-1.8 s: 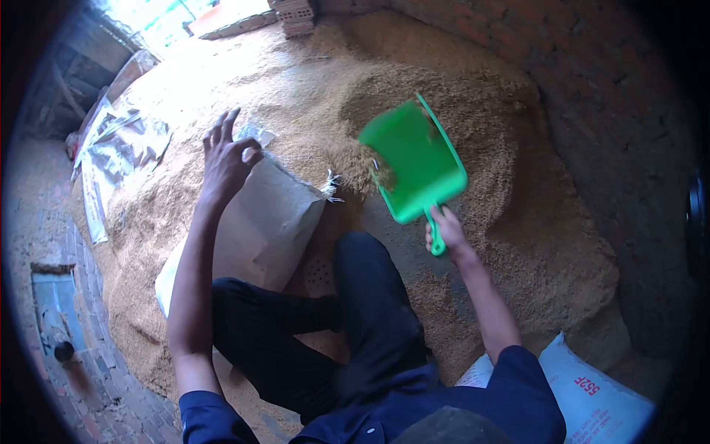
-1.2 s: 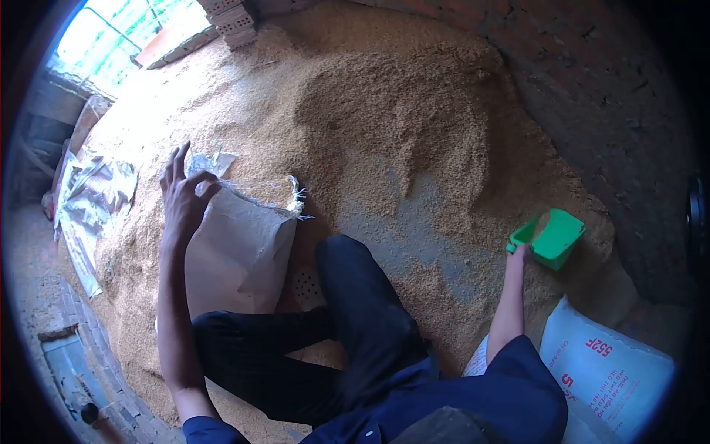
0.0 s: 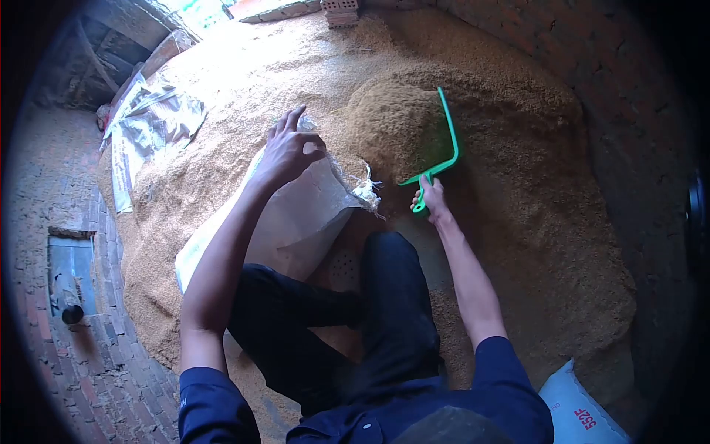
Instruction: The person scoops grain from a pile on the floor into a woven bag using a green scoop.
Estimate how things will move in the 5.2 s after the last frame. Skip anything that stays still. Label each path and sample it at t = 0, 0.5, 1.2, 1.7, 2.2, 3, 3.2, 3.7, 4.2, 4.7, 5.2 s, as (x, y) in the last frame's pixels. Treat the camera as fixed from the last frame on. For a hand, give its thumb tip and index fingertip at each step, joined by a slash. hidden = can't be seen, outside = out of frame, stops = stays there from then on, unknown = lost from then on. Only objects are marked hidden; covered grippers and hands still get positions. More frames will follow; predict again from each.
green plastic scoop: (435, 144) (324, 125) (593, 219) (500, 137) (387, 110) (250, 150) (269, 144) (282, 136) (569, 194) (560, 197) (464, 129)
plain white woven bag: (291, 220) (285, 219) (289, 213) (300, 209) (287, 208) (257, 234) (259, 235) (275, 225) (282, 215) stops
left hand: (322, 155)/(321, 145) (291, 142)/(284, 134) (303, 100)/(281, 110) (295, 133)/(283, 134) (264, 131)/(263, 130) (209, 171)/(212, 168) (219, 168)/(223, 157) (242, 147)/(245, 141) (244, 144)/(245, 139) (250, 136)/(252, 134) (260, 136)/(257, 127)
right hand: (422, 176)/(423, 180) (362, 168)/(370, 155) (569, 230)/(569, 233) (471, 165)/(472, 168) (380, 152)/(382, 157) (303, 180)/(300, 162) (325, 172)/(321, 153) (336, 166)/(334, 153) (547, 226)/(549, 228) (529, 193)/(535, 202) (441, 152)/(443, 155)

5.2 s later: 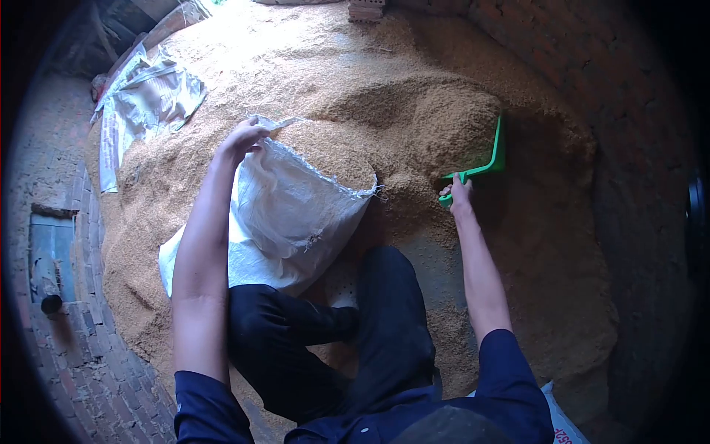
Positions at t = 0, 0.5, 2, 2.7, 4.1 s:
green plastic scoop: (484, 153) (362, 112) (418, 102) (488, 158) (488, 158)
plain white woven bag: (283, 220) (281, 224) (267, 236) (239, 245) hidden
left hand: (268, 132)/(264, 120) (270, 131)/(266, 128) (212, 181)/(213, 157) (179, 186)/(191, 167) unknown
right hand: (456, 173)/(457, 176) (367, 168)/(369, 173) (422, 150)/(419, 155) (359, 181)/(362, 201) unknown

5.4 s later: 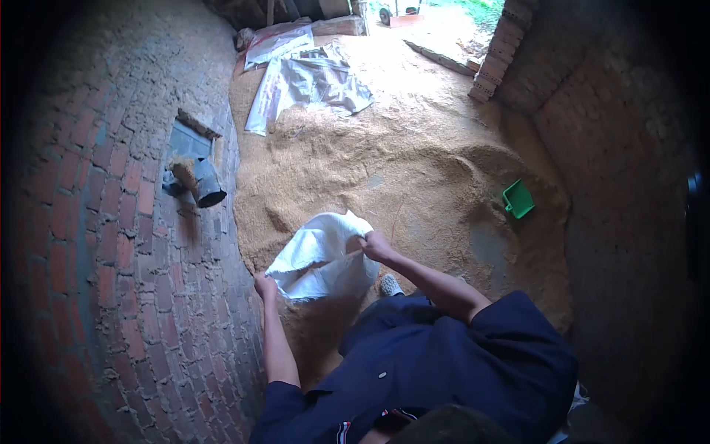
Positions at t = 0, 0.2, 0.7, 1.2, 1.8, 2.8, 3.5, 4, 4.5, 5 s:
plain white woven bag: (324, 262) (317, 262) (338, 256) (334, 254) (322, 264) (327, 252) (344, 257) (336, 249) (326, 234) (333, 231)
left hand: (267, 276)/(268, 275) (238, 260)/(239, 259) (274, 264)/(272, 265) (266, 260)/(263, 264) (309, 278)/(279, 282) (336, 278)/(346, 283) (321, 309)/(326, 304) (314, 298)/(313, 303) (288, 294)/(300, 299) (283, 294)/(291, 296)
right hand: (356, 237)/(365, 244) (351, 226)/(355, 241) (361, 250)/(372, 258) (394, 262)/(402, 267) (345, 270)/(338, 266) (325, 201)/(323, 203) (336, 188)/(351, 197) (362, 166)/(380, 177) (369, 151)/(382, 160) (385, 153)/(393, 159)

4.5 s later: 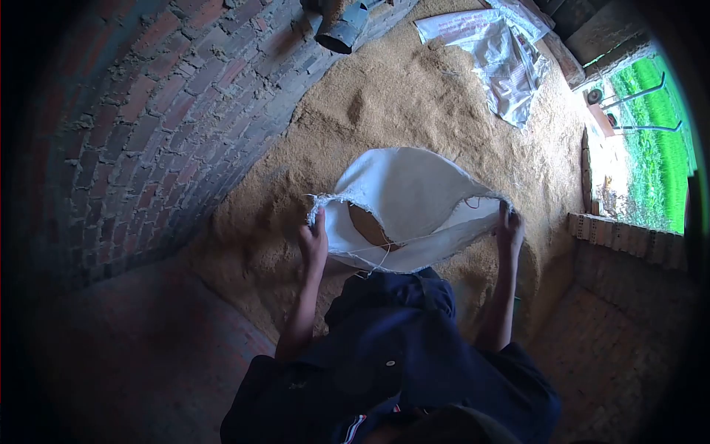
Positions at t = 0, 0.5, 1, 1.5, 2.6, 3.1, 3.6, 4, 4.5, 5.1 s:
plain white woven bag: (405, 209) (410, 209) (392, 215) (404, 211) (404, 214) (403, 216) (401, 216) (408, 220) (440, 298) (420, 383)
short red string: (473, 202) (473, 202) (473, 202) (473, 202) (473, 202) (452, 204) (540, 159) hidden hidden hidden
left hand: (320, 210)/(322, 218) (315, 203)/(317, 206) (327, 207)/(323, 210) (364, 182)/(364, 180) (368, 166)/(348, 134) (342, 208)/(313, 187) (339, 211)/(326, 216) (337, 201)/(326, 213) (411, 225)/(402, 220) (489, 336)/(484, 314)
right hand: (504, 201)/(499, 214) (505, 210)/(502, 217) (426, 220)/(419, 206) (468, 175)/(467, 178) (459, 227)/(469, 224) (446, 217)/(448, 212) (501, 183)/(526, 177) (444, 222)/(441, 222) (437, 309)/(436, 303) (367, 374)/(364, 367)

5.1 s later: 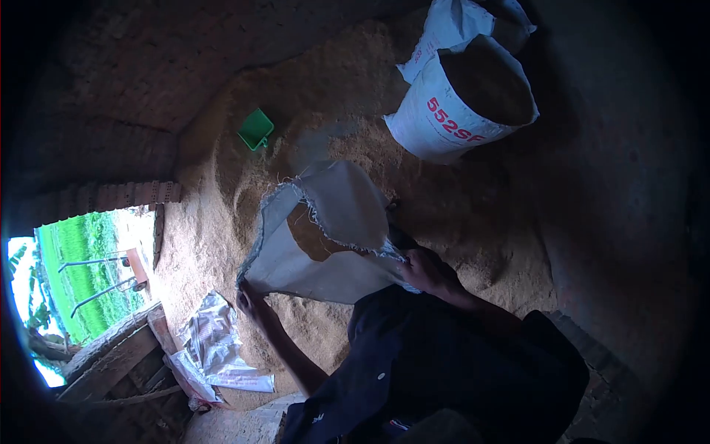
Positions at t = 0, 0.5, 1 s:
plain white woven bag: (327, 235) (403, 190) (427, 179)
left hand: (240, 283)/(250, 284) (296, 177)/(308, 188) (370, 143)/(372, 161)
right hand: (394, 260)/(396, 261) (490, 200)/(489, 193) (504, 181)/(505, 185)

